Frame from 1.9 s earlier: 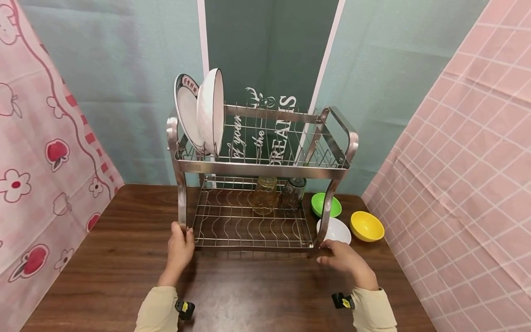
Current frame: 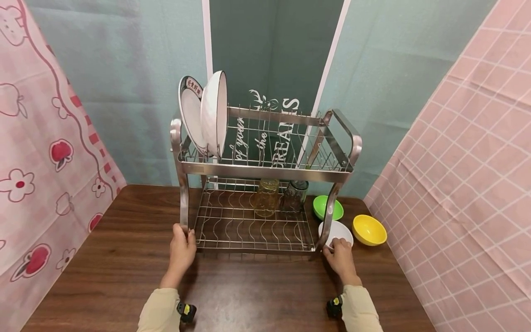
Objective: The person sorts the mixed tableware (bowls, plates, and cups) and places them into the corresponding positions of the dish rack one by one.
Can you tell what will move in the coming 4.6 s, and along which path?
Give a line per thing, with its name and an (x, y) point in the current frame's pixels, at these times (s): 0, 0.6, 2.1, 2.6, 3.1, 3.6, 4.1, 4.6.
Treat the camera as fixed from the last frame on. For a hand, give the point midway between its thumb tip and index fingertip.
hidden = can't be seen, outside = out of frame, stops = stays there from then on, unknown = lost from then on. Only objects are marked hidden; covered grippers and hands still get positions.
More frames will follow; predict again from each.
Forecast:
white bowl: (337, 233) (336, 240) (333, 266) (320, 260) (310, 254) (302, 240) (293, 227) (297, 224)
right hand: (336, 252) (345, 245) (340, 254) (329, 250) (326, 245) (321, 237) (311, 234) (312, 231)

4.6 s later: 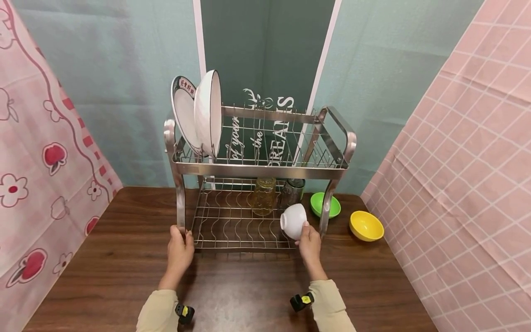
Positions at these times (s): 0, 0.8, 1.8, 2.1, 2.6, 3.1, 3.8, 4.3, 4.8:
right hand: (309, 229) (303, 229) (302, 234) (304, 234) (307, 247) (317, 254) (334, 250) (343, 244) (352, 237)

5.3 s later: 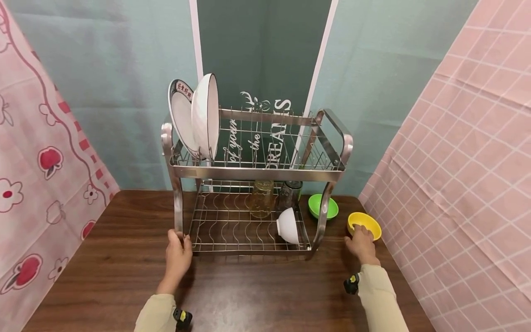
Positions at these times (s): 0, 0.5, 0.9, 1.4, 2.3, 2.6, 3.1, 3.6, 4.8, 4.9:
yellow bowl: (365, 226) (364, 226) (364, 226) (365, 226) (352, 224) (347, 234) (343, 250) (337, 257) (299, 255) (295, 253)
right hand: (359, 234) (363, 240) (364, 239) (366, 240) (360, 232) (355, 235) (348, 240) (341, 249) (313, 253) (310, 252)

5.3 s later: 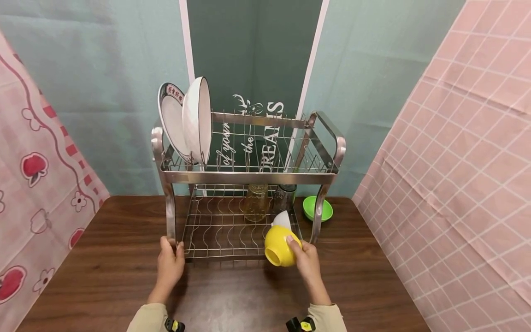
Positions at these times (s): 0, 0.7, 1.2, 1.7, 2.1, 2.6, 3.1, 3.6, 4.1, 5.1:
yellow bowl: (281, 246) (272, 232) stops
right hand: (295, 249) (286, 234) (281, 232) (280, 233) (282, 229) (283, 234) (285, 237) (285, 238) (283, 245) (289, 259)

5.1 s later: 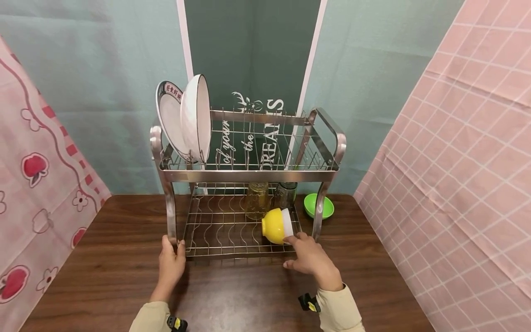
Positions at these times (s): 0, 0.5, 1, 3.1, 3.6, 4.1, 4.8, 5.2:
green bowl: (319, 207) (319, 207) (319, 207) hidden (326, 207) (314, 209) (324, 239) (329, 252)
right hand: (289, 257) (308, 265) (326, 262) unknown

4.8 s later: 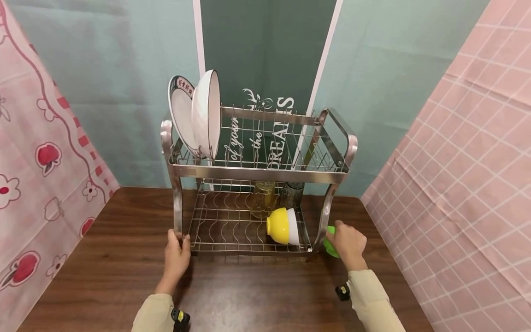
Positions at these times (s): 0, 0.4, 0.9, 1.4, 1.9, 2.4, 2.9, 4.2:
green bowl: (331, 242) (336, 255) (334, 260) (314, 257) (297, 248) (280, 239) (262, 229) (262, 224)
right hand: (338, 233) (341, 245) (337, 247) (323, 245) (312, 241) (300, 240) (279, 241) (270, 236)

